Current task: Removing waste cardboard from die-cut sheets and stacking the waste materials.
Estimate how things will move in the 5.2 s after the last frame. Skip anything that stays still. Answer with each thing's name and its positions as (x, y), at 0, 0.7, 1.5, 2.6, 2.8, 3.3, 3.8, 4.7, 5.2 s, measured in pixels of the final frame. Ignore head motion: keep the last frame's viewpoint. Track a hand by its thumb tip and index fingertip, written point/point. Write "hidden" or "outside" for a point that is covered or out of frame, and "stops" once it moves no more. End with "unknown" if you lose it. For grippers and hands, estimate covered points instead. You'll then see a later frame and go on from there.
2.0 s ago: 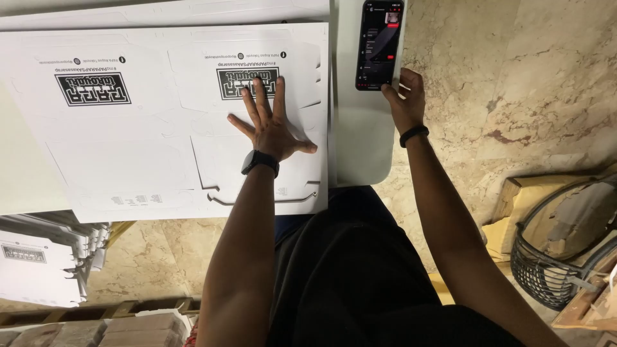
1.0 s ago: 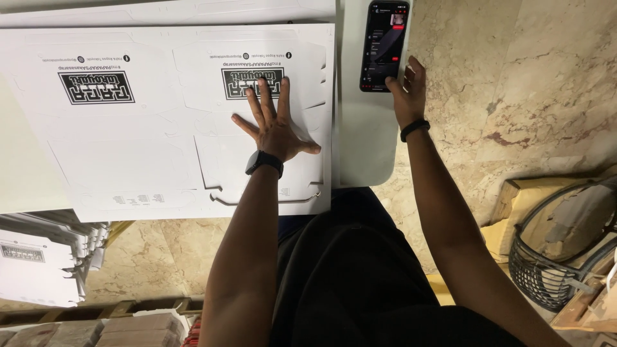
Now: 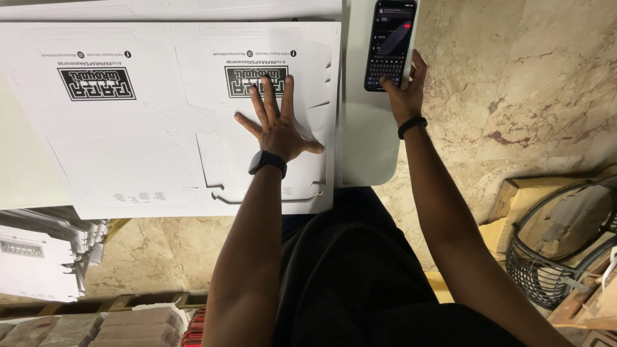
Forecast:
right hand: (384, 79)/(413, 52) (386, 83)/(412, 52) (402, 72)/(411, 53) (405, 62)/(412, 53) (405, 63)/(412, 54) (395, 48)/(422, 38) (393, 39)/(416, 26) (400, 63)/(411, 35) (379, 83)/(418, 40)

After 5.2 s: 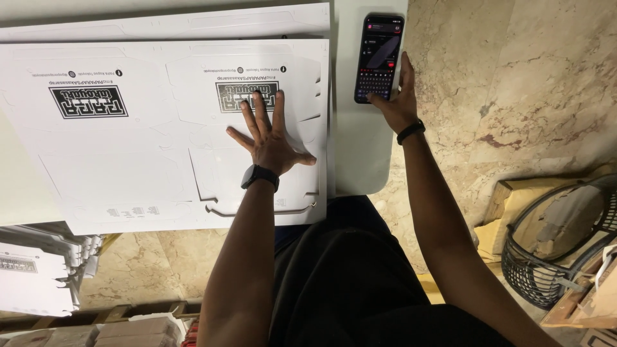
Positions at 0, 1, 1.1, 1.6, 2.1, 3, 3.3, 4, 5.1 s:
left hand: (316, 164)/(276, 94) (315, 164)/(276, 94) (315, 164)/(276, 94) (318, 162)/(278, 93) (315, 160)/(280, 94) (310, 139)/(266, 84) stops
right hand: (369, 95)/(405, 54) (381, 71)/(401, 54) (379, 68)/(401, 55) (350, 101)/(356, 98) (317, 131)/(328, 130) (314, 143)/(325, 127) (323, 133)/(326, 129) (322, 143)/(326, 135) (323, 139)/(339, 128)

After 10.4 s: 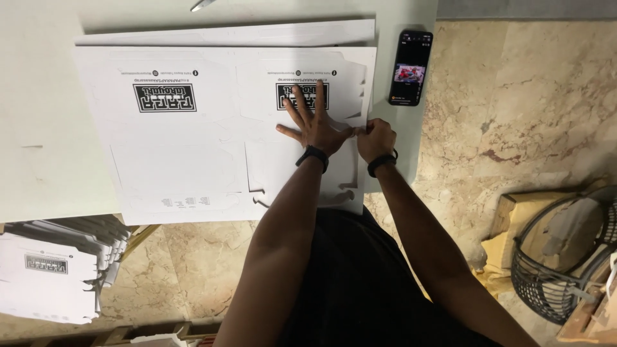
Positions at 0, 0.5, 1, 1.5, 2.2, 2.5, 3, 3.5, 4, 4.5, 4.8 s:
left hand: (358, 130)/(318, 81) (358, 133)/(320, 83) (358, 133)/(319, 82) (349, 132)/(318, 81) (355, 153)/(327, 96) (354, 152)/(328, 94) (359, 152)/(333, 93) (361, 148)/(330, 91) stops
right hand: (359, 129)/(365, 128) (360, 128)/(368, 128) (359, 132)/(367, 132) (361, 133)/(374, 128) (357, 133)/(366, 135) (353, 131)/(360, 137) (374, 123)/(358, 133) (374, 117)/(362, 135) (363, 122)/(354, 138) (374, 119)/(363, 134) (370, 116)/(359, 135)

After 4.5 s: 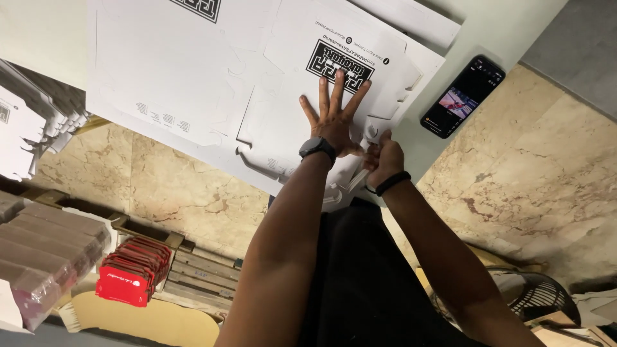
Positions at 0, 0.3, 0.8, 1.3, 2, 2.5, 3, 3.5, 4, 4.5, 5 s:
stack of white die-cut cardboard sheets: (255, 77) (252, 76) (250, 70) (251, 73) (253, 73) (258, 74) (255, 76) (257, 76) (254, 67) (251, 71) (241, 70)
left hand: (363, 154)/(366, 82) (364, 154)/(366, 82) (352, 139)/(361, 82) (372, 105)/(354, 34) (367, 137)/(359, 55) (371, 134)/(363, 57) (366, 129)/(363, 55) (351, 129)/(361, 52) (364, 127)/(366, 48) (362, 131)/(361, 51) (363, 46)/outside
right hand: (391, 133)/(372, 142) (388, 130)/(368, 143) (380, 112)/(392, 116) (362, 120)/(374, 132) (372, 129)/(384, 133) (361, 122)/(389, 146) (359, 140)/(375, 137) (356, 134)/(372, 151) (357, 148)/(359, 149) (359, 121)/(365, 138) (325, 112)/(337, 103)

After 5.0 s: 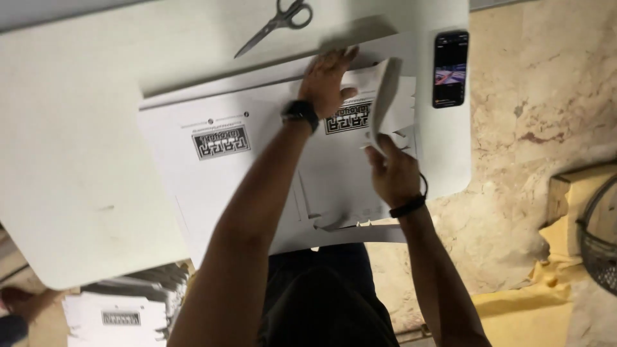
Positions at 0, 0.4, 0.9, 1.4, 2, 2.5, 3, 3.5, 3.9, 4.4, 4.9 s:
stack of white die-cut cardboard sheets: (289, 166) (296, 160) (297, 159) (296, 154) (289, 156) (290, 151) (286, 153) (285, 152) (278, 155) (283, 152) (279, 159)
left hand: (356, 91)/(356, 48) (352, 87)/(353, 71) (324, 100)/(318, 72) (312, 98)/(288, 81) (301, 92)/(288, 80) (303, 105)/(288, 99) (300, 108)/(285, 96) (290, 110)/(283, 95) (286, 115)/(284, 121) (281, 129)/(279, 117) (293, 127)/(284, 127)
right hand: (368, 149)/(371, 138) (378, 157)/(380, 148) (382, 161)/(385, 156) (388, 172)/(392, 169) (320, 131)/(321, 144) (298, 112)/(301, 128) (296, 110)/(302, 131) (292, 131)/(304, 144) (299, 136)/(307, 136) (304, 138)/(303, 144) (310, 148)/(317, 158)

